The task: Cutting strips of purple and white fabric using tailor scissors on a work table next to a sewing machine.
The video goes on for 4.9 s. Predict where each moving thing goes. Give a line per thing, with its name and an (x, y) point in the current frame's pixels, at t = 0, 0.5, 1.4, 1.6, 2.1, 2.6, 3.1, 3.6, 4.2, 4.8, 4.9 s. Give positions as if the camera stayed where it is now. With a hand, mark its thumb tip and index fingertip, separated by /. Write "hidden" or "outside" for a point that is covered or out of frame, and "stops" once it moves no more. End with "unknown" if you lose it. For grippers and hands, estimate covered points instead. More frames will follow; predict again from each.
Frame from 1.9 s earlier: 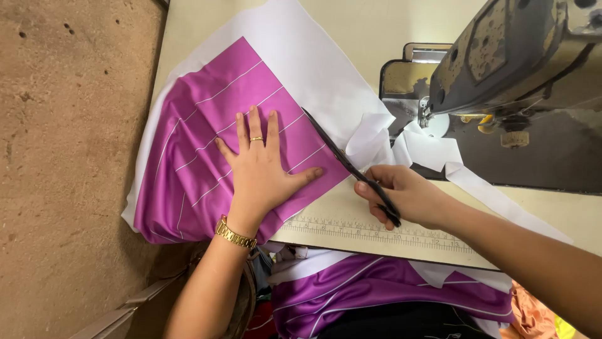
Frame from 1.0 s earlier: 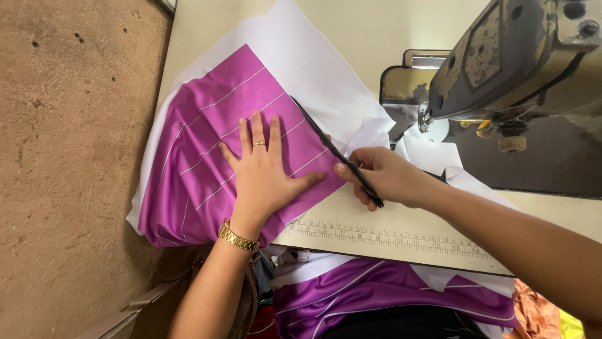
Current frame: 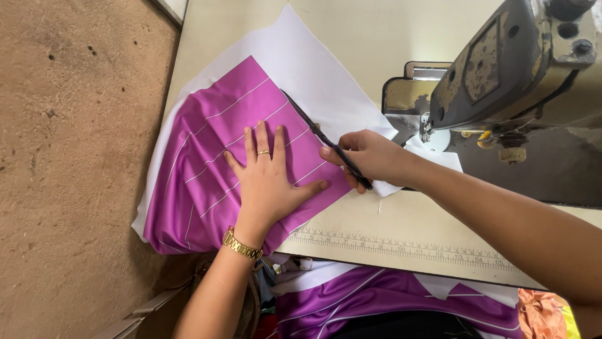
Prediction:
black tailor scissors: (326, 140) (314, 127) (294, 103) (287, 94) (279, 75) (274, 46) (454, 239) (498, 258) (456, 246) (447, 292) (445, 288)
purple fabric panel with white stripes: (235, 160) (235, 160) (235, 160) (235, 160) (235, 160) (235, 160) (232, 155) (281, 120) (263, 87) (280, 134) (280, 137)
white fabric offcut: (334, 104) (334, 104) (334, 104) (334, 104) (334, 104) (334, 120) (449, 224) (511, 234) hidden hidden hidden
left hand: (329, 183)/(279, 125) (329, 184)/(278, 126) (327, 185)/(278, 127) (328, 184)/(277, 126) (328, 184)/(279, 124) (329, 183)/(279, 124) (331, 133)/(280, 93) (327, 32)/(301, 1) (295, 50)/(253, 29) (351, 207)/(344, 149) (349, 202)/(337, 138)
right hand: (320, 151)/(346, 166) (306, 136)/(336, 150) (286, 113)/(315, 125) (276, 101)/(303, 114) (263, 80)/(291, 97) (271, 78)/(294, 86) (475, 293)/(492, 275) (514, 311)/(521, 279) (469, 297)/(481, 288) (469, 327)/(460, 331) (477, 328)/(461, 332)

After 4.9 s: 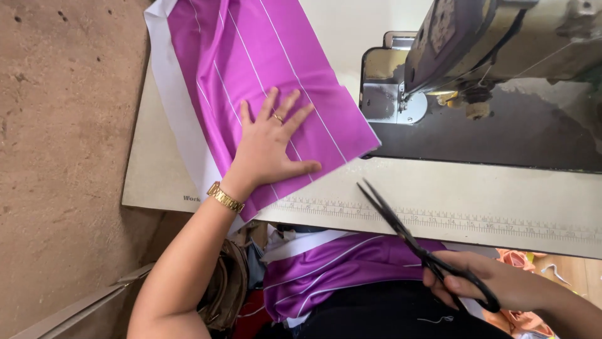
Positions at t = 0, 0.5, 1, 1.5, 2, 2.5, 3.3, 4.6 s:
black tailor scissors: (417, 248) (424, 245) (421, 234) (421, 234) (422, 237) (412, 225) (398, 211) (384, 197)
purple fabric panel with white stripes: (256, 104) (271, 115) stops
left hand: (324, 166)/(313, 105) (353, 190)/(331, 125) (354, 200)/(333, 131) (354, 199)/(332, 131) (354, 199)/(332, 131) (354, 199)/(333, 130) (354, 201)/(325, 129) (353, 204)/(329, 129)
right hand: (444, 282)/(431, 288) (451, 268)/(436, 284) (433, 268)/(448, 279) (430, 268)/(448, 279) (431, 272)/(450, 284) (417, 253)/(441, 262) (402, 240)/(427, 251) (384, 223)/(408, 234)

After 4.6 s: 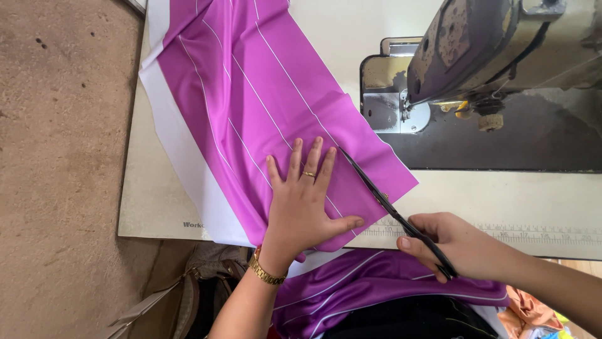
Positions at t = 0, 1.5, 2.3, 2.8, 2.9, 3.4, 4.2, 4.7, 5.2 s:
black tailor scissors: (394, 213) (384, 204) (381, 200) (376, 192) (376, 190) (361, 172) (354, 161) (346, 145) (337, 132)
left hand: (363, 222)/(334, 147) (365, 227)/(335, 150) (364, 227)/(336, 149) (366, 229)/(340, 153) (367, 229)/(340, 153) (366, 231)/(341, 156) stops
right hand: (397, 241)/(423, 251) (385, 227)/(406, 244) (381, 222)/(400, 237) (372, 214)/(396, 228) (372, 212)/(394, 228) (356, 189)/(380, 209) (347, 175)/(377, 196) (338, 156)/(367, 180) (326, 140)/(357, 170)

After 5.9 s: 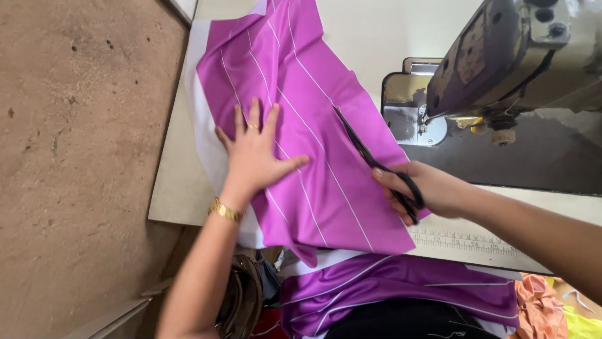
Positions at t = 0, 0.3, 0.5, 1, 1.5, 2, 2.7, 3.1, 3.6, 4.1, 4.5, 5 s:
black tailor scissors: (373, 162) (422, 226) (430, 233) (387, 190) (374, 183) (372, 181) (358, 165) (359, 162) (347, 148) (343, 147) (336, 138) (329, 130)
purple fabric panel with white stripes: (287, 141) (282, 160) (287, 150) (270, 146) (263, 144) stops
long purple fabric strip: (362, 113) (367, 132) (368, 129) (336, 116) stops
left hand: (312, 164)/(277, 107) (321, 184)/(275, 125) (285, 122)/(248, 91) (348, 191)/(302, 131) (346, 192)/(301, 132) stops
right hand: (372, 173)/(387, 196) (426, 252)/(452, 264) (433, 259)/(459, 269) (389, 207)/(413, 224) (371, 198)/(400, 222) (368, 197)/(398, 220) (350, 177)/(383, 202) (348, 177)/(381, 196) (335, 159)/(373, 189) (329, 158)/(368, 189) (322, 148)/(356, 171) (314, 141)/(348, 160)

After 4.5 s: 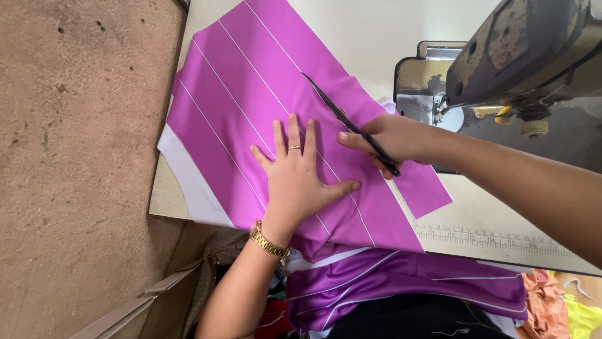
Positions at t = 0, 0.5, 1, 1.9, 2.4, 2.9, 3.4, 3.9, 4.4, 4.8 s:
black tailor scissors: (351, 125) (342, 116) (334, 108) (319, 78) (308, 68) (299, 61) (293, 57) (282, 47) (276, 28) (283, 46)
long purple fabric strip: (357, 102) (357, 102) (357, 102) (357, 102) (357, 102) (357, 102) (357, 102) (357, 102) (357, 102) (338, 82)
right hand: (336, 137)/(372, 161) (326, 129)/(362, 149) (315, 118)/(352, 139) (298, 87)/(335, 105) (286, 73)/(321, 94) (277, 67)/(313, 88) (270, 62)/(306, 81) (260, 53)/(296, 71) (253, 37)/(290, 51) (304, 88)/(316, 77)

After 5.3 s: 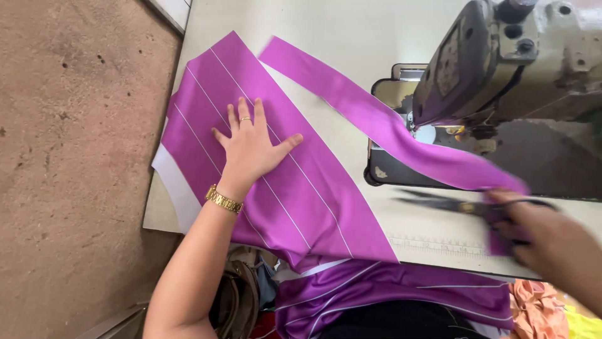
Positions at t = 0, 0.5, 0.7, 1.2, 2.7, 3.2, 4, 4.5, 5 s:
black tailor scissors: (475, 208) (528, 223) (469, 203) (527, 211) (410, 251) (393, 233) (376, 219) (370, 216) (369, 216)
purple fabric panel with white stripes: (263, 160) (275, 136) (276, 138) (264, 138) (263, 149) stops
long purple fabric strip: (390, 132) (458, 160) (457, 159) (498, 166) (473, 166) stops
left hand: (303, 136)/(256, 99) (296, 44)/(261, 20) (333, 74)/(297, 50) (330, 175)/(293, 129) (350, 215)/(312, 157) (350, 215)/(312, 157) (350, 219)/(314, 159) (351, 222)/(313, 159) (353, 225)/(315, 161)
right hand: (515, 250)/(488, 189) (546, 228)/(533, 187) (511, 213)/(474, 164) (538, 248)/(548, 230) (413, 279)/(443, 293) (390, 256)/(422, 272) (373, 240)/(405, 261) (365, 233)/(396, 257) (362, 233)/(392, 258)

